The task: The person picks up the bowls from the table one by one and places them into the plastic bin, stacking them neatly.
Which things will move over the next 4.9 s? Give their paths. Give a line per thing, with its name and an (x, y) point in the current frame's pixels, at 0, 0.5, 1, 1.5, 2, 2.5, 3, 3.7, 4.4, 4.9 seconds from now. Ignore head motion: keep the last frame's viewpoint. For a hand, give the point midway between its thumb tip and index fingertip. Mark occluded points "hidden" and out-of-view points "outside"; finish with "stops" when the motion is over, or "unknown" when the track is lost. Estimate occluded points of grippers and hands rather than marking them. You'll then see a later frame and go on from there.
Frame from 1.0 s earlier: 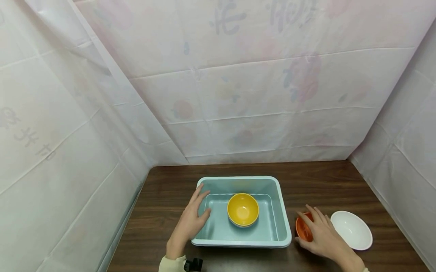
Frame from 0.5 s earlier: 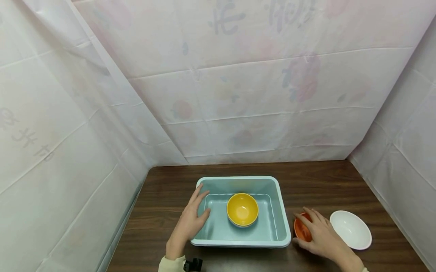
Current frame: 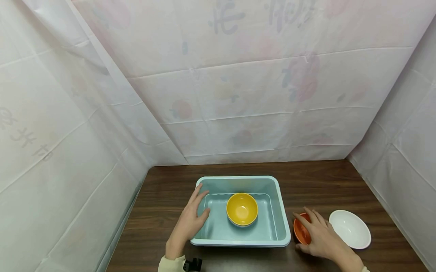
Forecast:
orange bowl: (309, 229) (309, 227) (309, 222) (310, 217) (309, 217) (310, 213) (310, 206) (307, 197) (299, 185) (288, 180)
right hand: (290, 233) (289, 230) (289, 223) (289, 219) (289, 217) (290, 212) (289, 205) (285, 195) (279, 184) (268, 182)

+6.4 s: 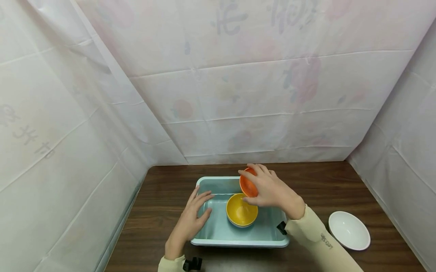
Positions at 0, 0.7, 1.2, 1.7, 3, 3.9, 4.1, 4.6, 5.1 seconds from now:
orange bowl: (255, 184) (246, 192) (244, 197) (243, 199) (243, 206) stops
right hand: (235, 186) (226, 196) (224, 202) (224, 205) (225, 212) (224, 218) (224, 218) (224, 215) (225, 212)

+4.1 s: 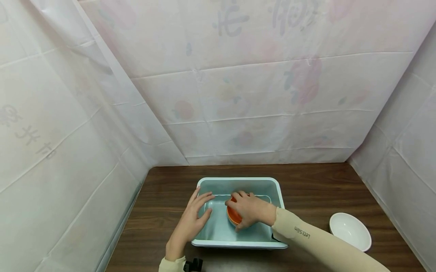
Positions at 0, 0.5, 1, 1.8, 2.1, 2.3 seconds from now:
right hand: (225, 219) (224, 216) (225, 213) (232, 201) (239, 198) (247, 196)

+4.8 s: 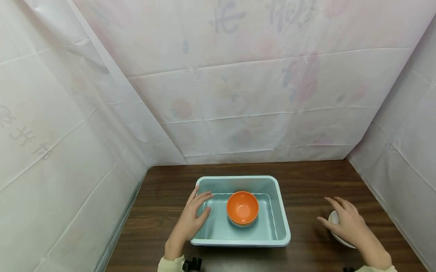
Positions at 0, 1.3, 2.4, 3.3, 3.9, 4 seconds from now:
white bowl: (349, 229) (349, 229) (349, 229) (347, 227) (339, 224) (337, 223)
right hand: (317, 209) (326, 218) (327, 218) (325, 217) (318, 215) (316, 215)

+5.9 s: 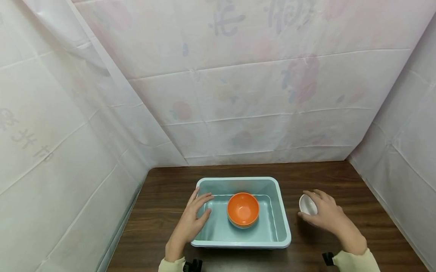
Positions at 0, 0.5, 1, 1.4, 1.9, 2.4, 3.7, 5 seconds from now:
white bowl: (317, 209) (313, 204) (308, 198) (303, 191) (296, 184) (285, 180) (251, 187) (243, 200)
right hand: (296, 204) (293, 199) (287, 193) (283, 186) (276, 181) (266, 178) (231, 190) (224, 207)

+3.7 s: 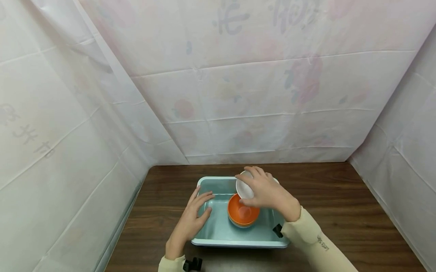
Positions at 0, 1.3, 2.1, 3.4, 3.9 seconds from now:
white bowl: (252, 187) (244, 200) (244, 204) stops
right hand: (232, 190) (225, 205) (225, 210) stops

